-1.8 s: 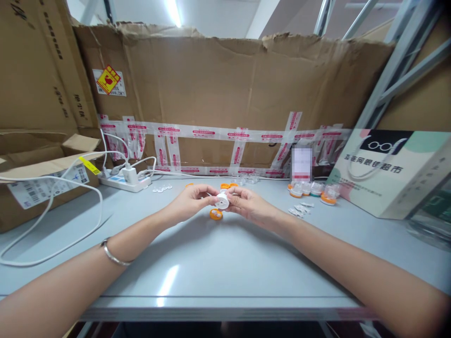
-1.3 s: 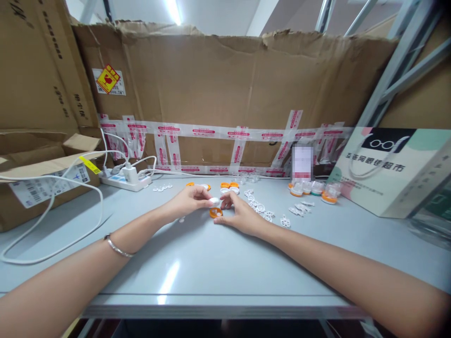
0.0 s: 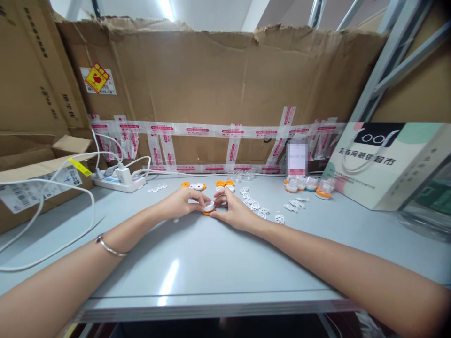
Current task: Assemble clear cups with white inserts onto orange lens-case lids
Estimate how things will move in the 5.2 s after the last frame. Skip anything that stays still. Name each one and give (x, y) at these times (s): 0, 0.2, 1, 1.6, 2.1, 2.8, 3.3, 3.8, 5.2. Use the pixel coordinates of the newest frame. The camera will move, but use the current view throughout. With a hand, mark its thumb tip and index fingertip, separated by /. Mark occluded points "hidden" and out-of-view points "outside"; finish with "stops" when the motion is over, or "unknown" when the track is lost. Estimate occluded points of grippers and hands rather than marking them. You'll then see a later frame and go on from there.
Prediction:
orange lens-case lid: (208, 213) (208, 214) (209, 213) (210, 212) (217, 190) (219, 190) (217, 196) (218, 194) (223, 195)
round white collar insert: (209, 207) (209, 208) (210, 209) (210, 206) (214, 189) (216, 190) (214, 195) (215, 192) (218, 194)
left hand: (206, 209)/(204, 211) (205, 209)/(206, 214) (209, 210)/(213, 207) (210, 215)/(215, 212) (212, 198)/(218, 192) (214, 196)/(219, 191) (213, 198)/(216, 189) (214, 199)/(217, 186) (217, 201)/(221, 190)
right hand: (209, 215)/(215, 198) (210, 215)/(215, 199) (209, 215)/(216, 199) (210, 213)/(218, 198) (219, 194)/(215, 192) (223, 189)/(217, 187) (220, 192)/(215, 192) (221, 191)/(215, 191) (222, 191)/(219, 195)

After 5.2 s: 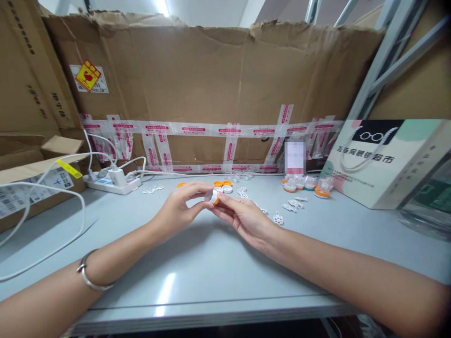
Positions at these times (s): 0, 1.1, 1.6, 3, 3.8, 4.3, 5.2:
right hand: (218, 193)/(214, 197) (213, 201)/(206, 203) (221, 191)/(213, 195) (224, 189)/(219, 190) (223, 189)/(218, 194) (220, 191)/(215, 197) (216, 197)/(213, 205)

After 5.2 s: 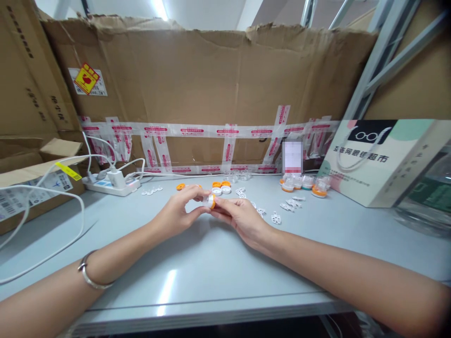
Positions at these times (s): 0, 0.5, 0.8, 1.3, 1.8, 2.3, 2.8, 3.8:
orange lens-case lid: (214, 203) (210, 208) (210, 213) (209, 221) (208, 230) stops
round white collar insert: (209, 202) (206, 205) (206, 215) (206, 220) (207, 224) stops
white lens-holder stem: hidden hidden hidden (300, 196) (229, 179) (217, 194) (211, 194) (218, 205)
white lattice lens basket: hidden hidden hidden hidden hidden hidden (246, 186) (223, 196)
left hand: (208, 207)/(213, 196) (211, 211)/(216, 200) (209, 224)/(215, 214) (209, 230)/(215, 216) (214, 208)/(217, 187) (214, 204)/(218, 185) (210, 203)/(211, 188) (216, 214)/(224, 194)
right hand: (213, 198)/(210, 205) (208, 201)/(205, 213) (272, 187)/(274, 190) (306, 203)/(303, 200) (232, 180)/(230, 181) (219, 191)/(214, 197) (245, 186)/(245, 185) (222, 194)/(219, 197)

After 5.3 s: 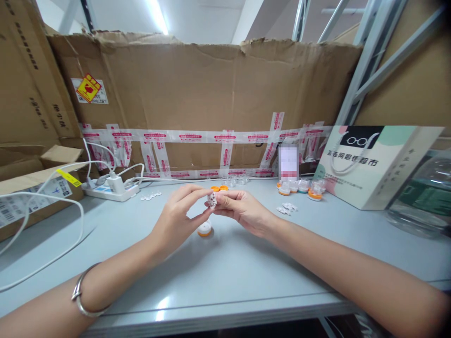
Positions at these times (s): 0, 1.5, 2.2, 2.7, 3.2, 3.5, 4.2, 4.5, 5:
white lens-holder stem: (211, 201) (211, 203) (211, 201) (213, 202) (208, 193) (200, 189) (211, 201) (216, 203) (213, 199)
white lattice lens basket: (213, 202) (212, 204) (210, 201) (214, 202) (208, 193) (200, 189) (211, 201) (215, 203) (211, 200)
white lattice lens basket: hidden hidden hidden hidden hidden hidden (230, 189) (219, 199) (217, 193)
left hand: (211, 207)/(216, 194) (214, 211)/(216, 199) (211, 206)/(217, 194) (213, 209)/(215, 194) (208, 203)/(209, 184) (199, 199)/(201, 180) (211, 210)/(218, 192) (214, 216)/(219, 192) (211, 209)/(215, 188)
right hand: (217, 196)/(208, 196) (212, 201)/(210, 199) (216, 195)/(208, 195) (213, 198)/(211, 199) (225, 181)/(216, 185) (247, 192)/(248, 191) (229, 188)/(238, 188) (219, 194)/(227, 195) (221, 192)/(222, 187)

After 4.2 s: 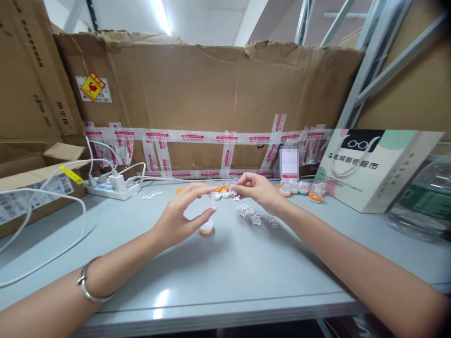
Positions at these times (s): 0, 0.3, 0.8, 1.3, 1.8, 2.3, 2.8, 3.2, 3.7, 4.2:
white lattice lens basket: (232, 189) (221, 198) (219, 192) (219, 196) (219, 197) (216, 198) (217, 198) (216, 200) (217, 200) (222, 194)
right hand: (230, 187)/(239, 188) (221, 193)/(229, 194) (223, 191)/(224, 187) (221, 194)/(218, 190) (221, 195)/(220, 194) (220, 195)/(219, 196) (220, 196)/(216, 189) (218, 197)/(216, 192) (219, 196)/(214, 193) (222, 191)/(222, 191)

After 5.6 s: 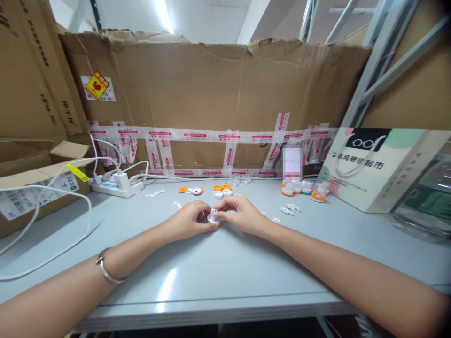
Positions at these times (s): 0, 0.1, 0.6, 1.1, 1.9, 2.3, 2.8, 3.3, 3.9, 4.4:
round white collar insert: (214, 221) (213, 221) (213, 220) (211, 220) (206, 210) (211, 207) (214, 203) (215, 202) (213, 206) (215, 208)
white lens-holder stem: (213, 215) (212, 215) (212, 216) (211, 215) (207, 207) (212, 201) (216, 194) (216, 193) (215, 197) (216, 200)
white lattice lens basket: (214, 215) (213, 215) (213, 216) (212, 215) (207, 208) (213, 201) (217, 194) (217, 194) (215, 198) (217, 201)
clear plastic cup: hidden hidden hidden hidden (232, 177) (221, 174) (220, 182) (217, 190) (216, 195) (217, 198)
left hand: (218, 226)/(214, 221) (218, 226)/(214, 221) (217, 228)/(212, 225) (216, 228)/(210, 222) (211, 221)/(203, 209) (217, 216)/(213, 207) (217, 208)/(223, 205) (217, 207)/(224, 207) (218, 210)/(221, 212) (219, 211)/(224, 212)
right hand: (212, 217)/(213, 214) (212, 218)/(212, 215) (212, 218)/(212, 216) (237, 179)/(234, 179) (233, 180)/(231, 178) (227, 171)/(229, 166) (228, 180)/(228, 174) (221, 188)/(221, 183) (220, 194)/(221, 190) (220, 197)/(224, 194)

